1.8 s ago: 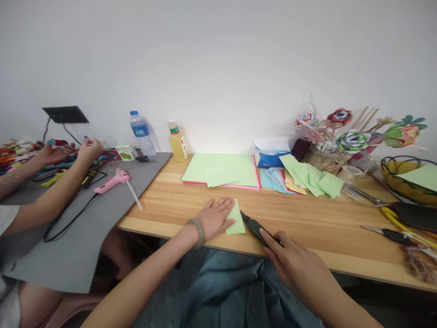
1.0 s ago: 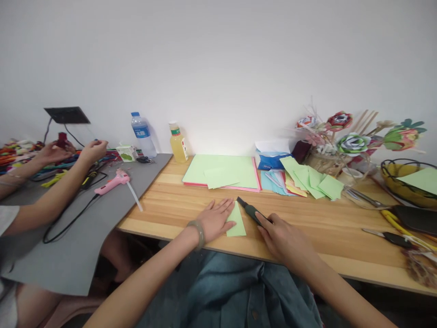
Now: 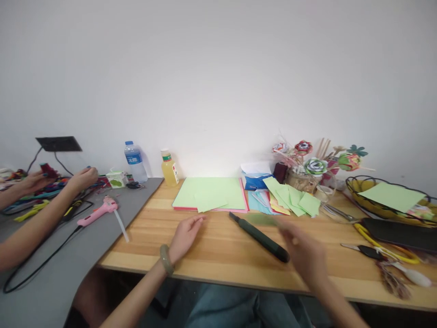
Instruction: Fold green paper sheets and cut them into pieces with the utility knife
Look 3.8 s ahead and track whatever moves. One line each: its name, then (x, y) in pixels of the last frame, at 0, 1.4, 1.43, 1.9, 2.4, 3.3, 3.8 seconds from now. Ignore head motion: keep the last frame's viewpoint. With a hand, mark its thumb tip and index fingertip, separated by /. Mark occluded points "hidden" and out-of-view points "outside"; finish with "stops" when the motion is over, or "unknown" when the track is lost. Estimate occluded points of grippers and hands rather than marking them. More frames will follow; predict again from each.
dark green utility knife: (260, 238) (260, 201) (260, 201) (260, 201) (265, 205) stops
small green paper sheet: (208, 200) (213, 199) (212, 198) (212, 199) (221, 214) (249, 263) (249, 257)
left hand: (201, 218)/(206, 217) (207, 204)/(206, 205) (207, 204)/(205, 204) (205, 201)/(202, 199) unknown
right hand: (283, 235)/(271, 221) (259, 211)/(258, 201) (259, 212)/(258, 202) (257, 216)/(255, 206) (244, 216)/(242, 205) (270, 275)/(256, 273) (269, 263)/(263, 252)

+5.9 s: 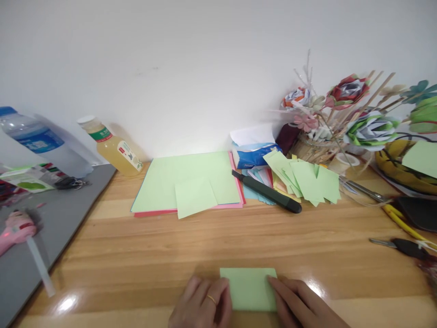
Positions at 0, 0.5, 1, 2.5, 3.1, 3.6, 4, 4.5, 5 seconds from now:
small green paper sheet: (249, 289) (249, 289) (248, 290) (253, 300) (249, 299) (250, 301) (251, 301) (250, 309) (215, 272)
left hand: (220, 284)/(227, 282) (220, 284)/(227, 283) (219, 286)/(227, 284) outside/(249, 302) outside/(238, 313) outside/(226, 319) outside/(226, 316) outside/(228, 323) outside/(232, 293)

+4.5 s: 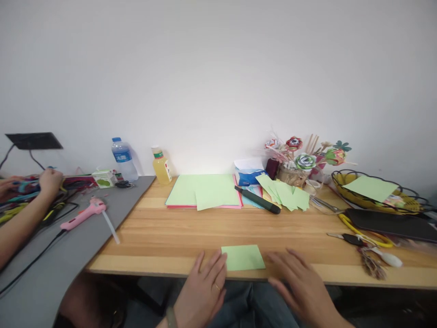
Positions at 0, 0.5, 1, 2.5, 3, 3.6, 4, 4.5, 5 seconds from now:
dark green utility knife: (258, 200) (257, 203) (255, 207) hidden (265, 279) (264, 275) (259, 269) (253, 257) (246, 248)
small green paper sheet: (243, 258) (222, 240) stops
left hand: (227, 286)/(229, 267) (245, 301)/(232, 255) (224, 253)/(230, 254) (222, 243)/(225, 229) (222, 243)/(225, 230) (222, 243)/(225, 230) (222, 243)/(222, 227) unknown

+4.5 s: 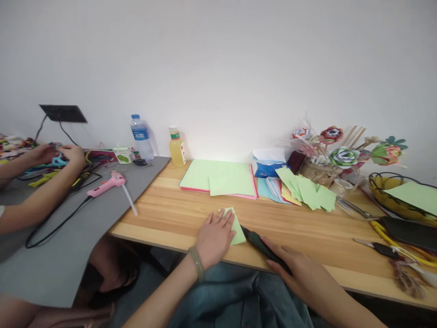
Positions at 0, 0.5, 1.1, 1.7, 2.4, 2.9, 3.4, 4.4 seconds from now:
dark green utility knife: (267, 251) (261, 240) (254, 225) (267, 219) (267, 219) (267, 219) (270, 214) (310, 222)
small green paper sheet: (235, 227) (236, 228) (236, 228) (232, 226) (286, 201) (307, 200) stops
small green paper sheet: (227, 184) (227, 184) (227, 184) (227, 184) (227, 184) (227, 184) (230, 187) (237, 236)
right hand: (272, 260)/(262, 236) (265, 249)/(257, 228) (258, 233)/(251, 215) (240, 248)/(233, 226) (310, 218)/(298, 204) (312, 206)/(311, 198) (288, 226)/(272, 212) (258, 236)/(259, 216)

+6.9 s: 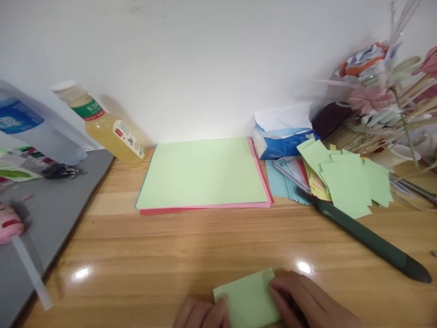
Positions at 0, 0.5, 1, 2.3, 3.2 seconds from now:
small green paper sheet: hidden hidden (250, 317) outside outside

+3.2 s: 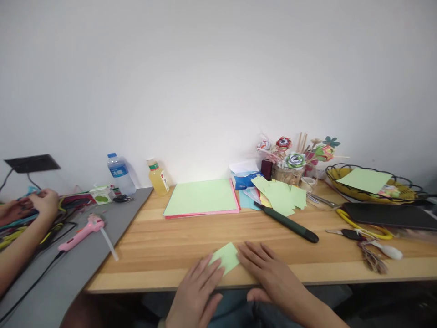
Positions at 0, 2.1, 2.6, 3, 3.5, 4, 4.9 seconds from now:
dark green utility knife: (287, 222) (265, 286) (264, 282) (263, 280) (261, 277) (258, 270) (249, 253)
left hand: (216, 291)/(224, 271) (224, 259)/(228, 239) unknown
right hand: (247, 300)/(236, 257) (299, 308)/(256, 280) unknown

